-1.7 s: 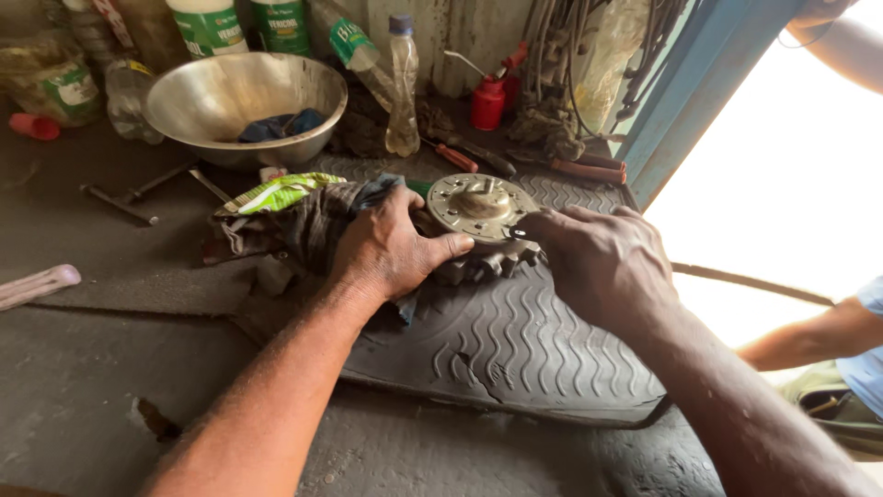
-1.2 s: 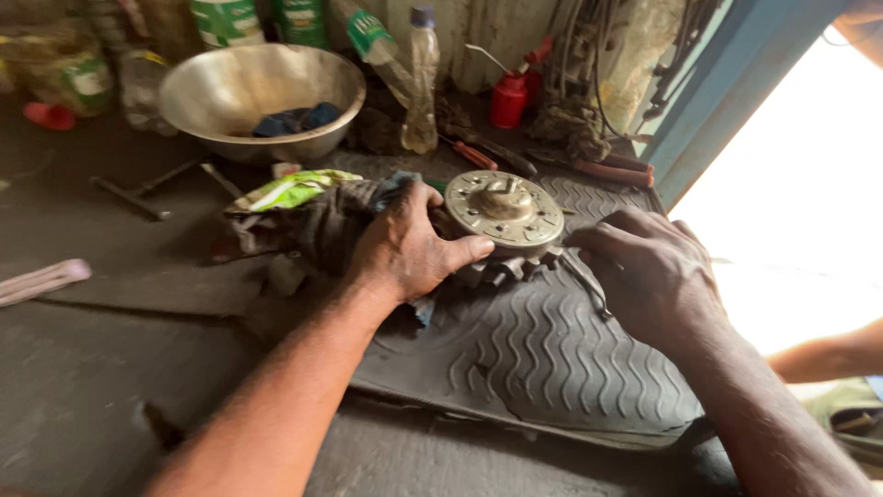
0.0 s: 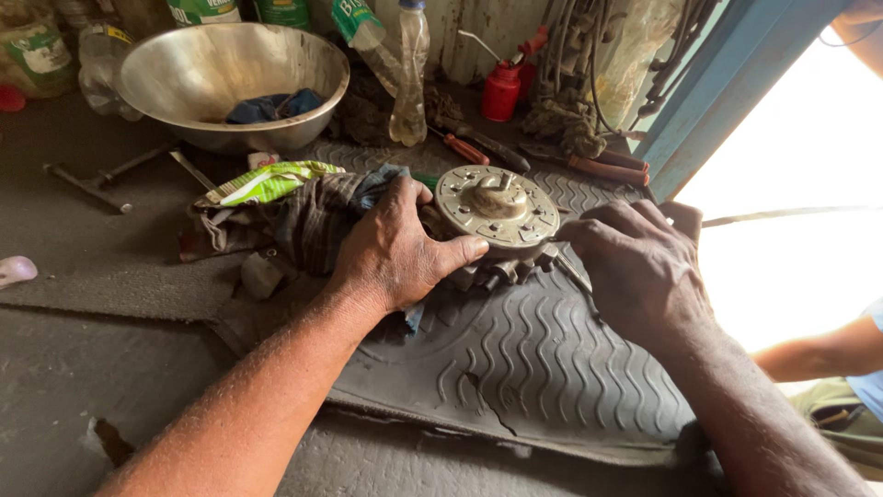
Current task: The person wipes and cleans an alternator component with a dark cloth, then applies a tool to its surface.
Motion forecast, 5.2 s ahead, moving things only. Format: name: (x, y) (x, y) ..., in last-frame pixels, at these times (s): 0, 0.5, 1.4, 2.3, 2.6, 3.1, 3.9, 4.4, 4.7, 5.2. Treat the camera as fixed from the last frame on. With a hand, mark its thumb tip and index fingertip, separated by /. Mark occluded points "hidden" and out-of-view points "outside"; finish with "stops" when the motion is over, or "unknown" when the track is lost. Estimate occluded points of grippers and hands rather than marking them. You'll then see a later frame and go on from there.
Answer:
round metal alternator component: (497, 217) (495, 217) (505, 221) (514, 223) (510, 223) (507, 224) (524, 232) (510, 224) stops
long flat metal blade: (724, 220) (720, 253) (713, 314) (758, 299) (741, 268) (721, 276) (756, 323) (760, 252) (742, 224) (731, 227)
left hand: (480, 249)/(422, 198) (476, 248)/(422, 200) (479, 253)/(431, 214) (505, 266)/(459, 240) (504, 267)/(458, 237) (509, 267)/(459, 237) (500, 266)/(450, 206) (501, 304)/(442, 168) (497, 309)/(443, 174) (494, 305)/(446, 172)
right hand: (566, 238)/(556, 230) (574, 246)/(559, 236) (558, 253)/(546, 240) (577, 228)/(577, 225) (569, 239)/(563, 242) (547, 243)/(543, 243) (608, 226)/(625, 235) (601, 200)/(589, 190) (582, 197)/(570, 200) (554, 236)/(544, 213)

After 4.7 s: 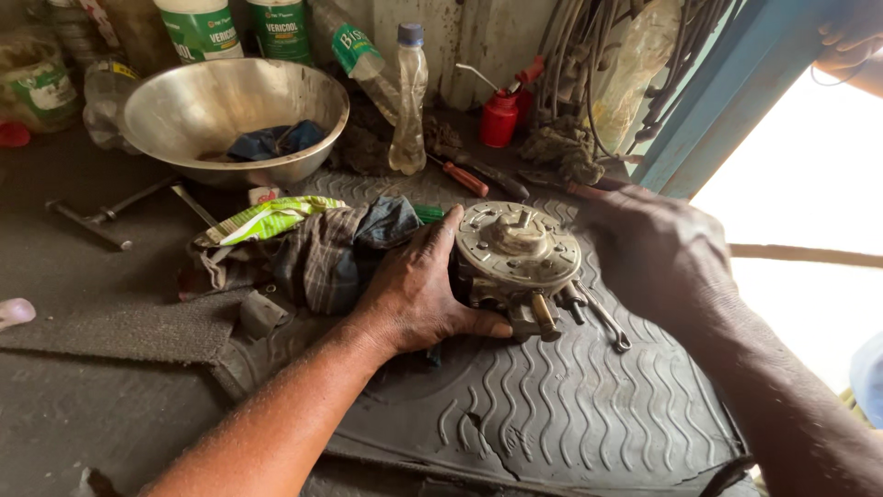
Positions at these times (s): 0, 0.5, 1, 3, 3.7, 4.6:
long flat metal blade: (748, 251) (737, 255) (688, 240) (572, 393) stops
dark blue plaid cloth: (335, 251) (335, 251) (335, 251) (334, 349) (449, 382) (449, 382)
left hand: (504, 336)/(449, 202) (501, 332)/(451, 200) (502, 333)/(451, 197) (245, 233)/(238, 223) (416, 205)/(410, 178) (543, 301)/(491, 192)
right hand: (587, 224)/(574, 226) (560, 263)/(549, 240) (551, 236)/(529, 245) (379, 422)/(370, 373) (550, 222)/(526, 190) (569, 243)/(560, 223)

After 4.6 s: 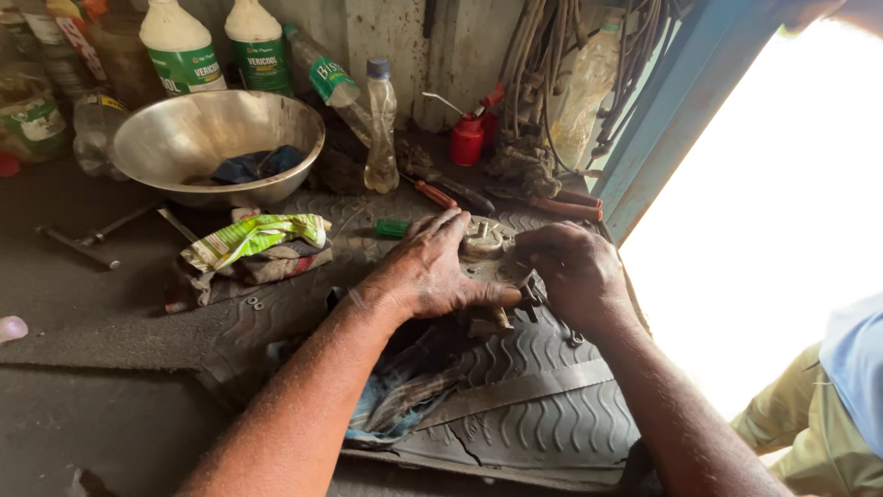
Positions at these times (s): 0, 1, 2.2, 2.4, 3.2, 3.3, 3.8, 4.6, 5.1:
small gray sandpaper piece: (524, 257) (523, 257) (565, 248) (516, 262) (518, 259) (519, 264) (561, 258) (573, 263) (516, 236)
left hand: (511, 307)/(461, 208) (495, 308)/(479, 211) (496, 311)/(468, 219) (496, 315)/(478, 225) (491, 315)/(477, 220) (487, 312)/(476, 218) (487, 318)/(475, 219) (485, 318)/(471, 220) (491, 313)/(479, 219)
right hand: (534, 253)/(525, 234) (545, 264)/(532, 253) (560, 257)/(549, 240) (550, 266)/(531, 248) (538, 271)/(512, 257) (540, 278)/(515, 268) (577, 270)/(568, 244) (577, 263)/(566, 254) (515, 233)/(514, 230)

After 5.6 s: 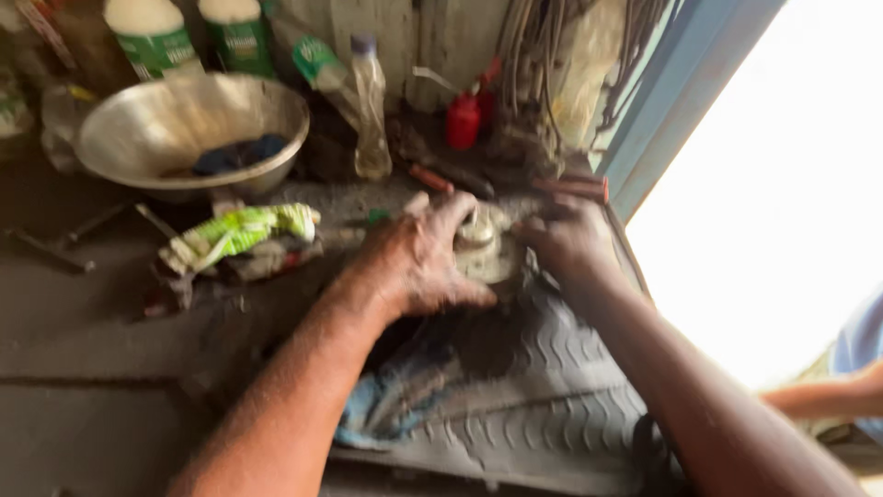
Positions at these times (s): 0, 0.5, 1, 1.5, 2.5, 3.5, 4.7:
round metal alternator component: (477, 250) (477, 247) (478, 246) (474, 248) (467, 253) (470, 247) (462, 240)
small gray sandpaper piece: (520, 232) (510, 253) (503, 270) (494, 283) (488, 288) (506, 273) (561, 236)
left hand: (488, 305)/(474, 210) (492, 299)/(465, 211) (485, 303)/(475, 203) (475, 308)/(468, 190) (457, 310)/(464, 201) (426, 294)/(449, 189) (429, 284)/(444, 180)
right hand: (510, 223)/(513, 218) (512, 238)/(520, 237) (515, 256)/(528, 261) (493, 275)/(494, 266) (487, 288)/(494, 277) (494, 280)/(505, 264) (556, 226)/(560, 224)

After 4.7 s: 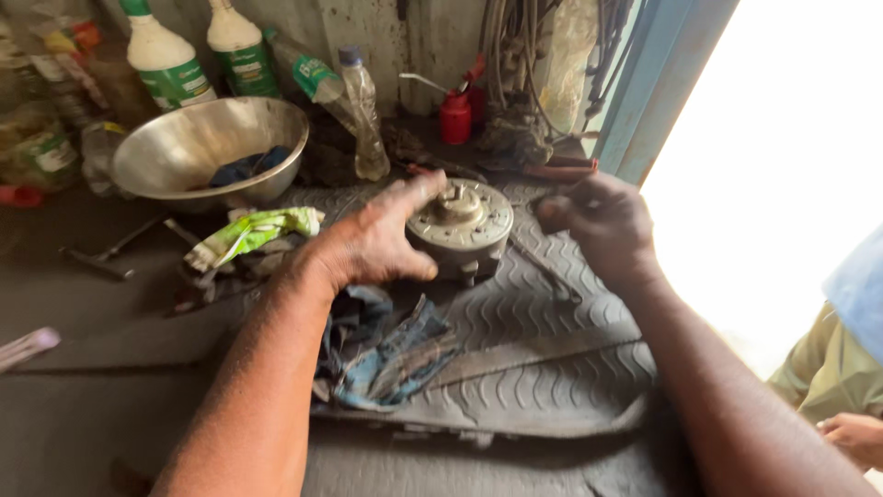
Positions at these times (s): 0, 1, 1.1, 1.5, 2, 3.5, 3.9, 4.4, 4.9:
small gray sandpaper piece: (550, 214) (493, 237) (484, 233) (467, 246) (486, 237) (459, 240) (464, 243) (483, 242) (475, 248)
left hand: (430, 267)/(438, 171) (457, 280)/(445, 175) (456, 282)/(447, 175) (450, 283)/(453, 174) (446, 283)/(455, 178) (454, 281)/(434, 175) stops
right hand: (544, 205)/(549, 203) (485, 244)/(509, 228) (483, 246)/(504, 229) (473, 254)/(494, 234) (477, 252)/(501, 231) (465, 248)/(475, 230) (466, 253)/(486, 233) (470, 248)/(495, 229) (476, 250)/(500, 230)

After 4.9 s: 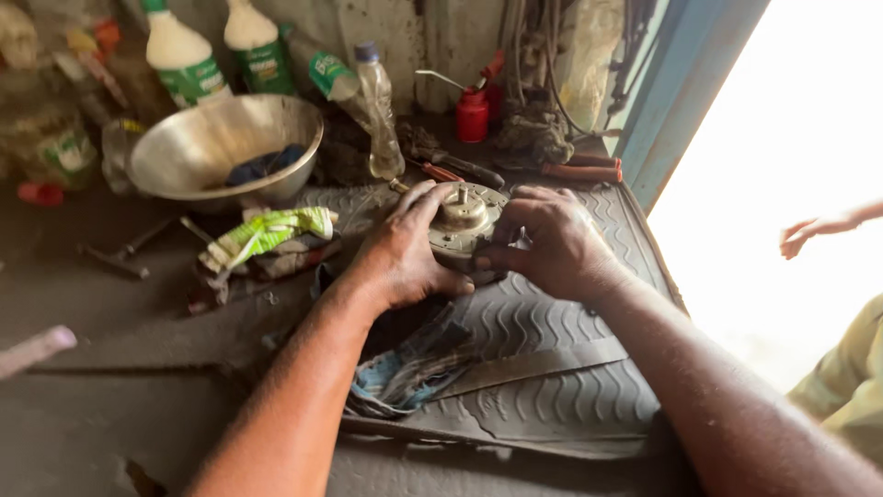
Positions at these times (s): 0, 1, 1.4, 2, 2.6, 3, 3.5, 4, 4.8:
small gray sandpaper piece: (486, 253) (541, 221) (627, 229) (549, 174) (538, 221) (534, 225) (539, 221) (522, 213) (525, 223)
left hand: (464, 288)/(452, 180) (475, 285)/(448, 178) (324, 193)/(409, 136) (409, 157)/(415, 143) (486, 268)/(444, 175) (477, 284)/(452, 179) (485, 289)/(445, 177) stops
right hand: (487, 255)/(512, 235) (541, 207)/(545, 201) (582, 203)/(581, 182) (547, 198)/(544, 184) (539, 218)/(540, 211) (536, 224)/(536, 220) (548, 224)/(546, 214) (528, 216)/(531, 212) (531, 227)/(528, 200)

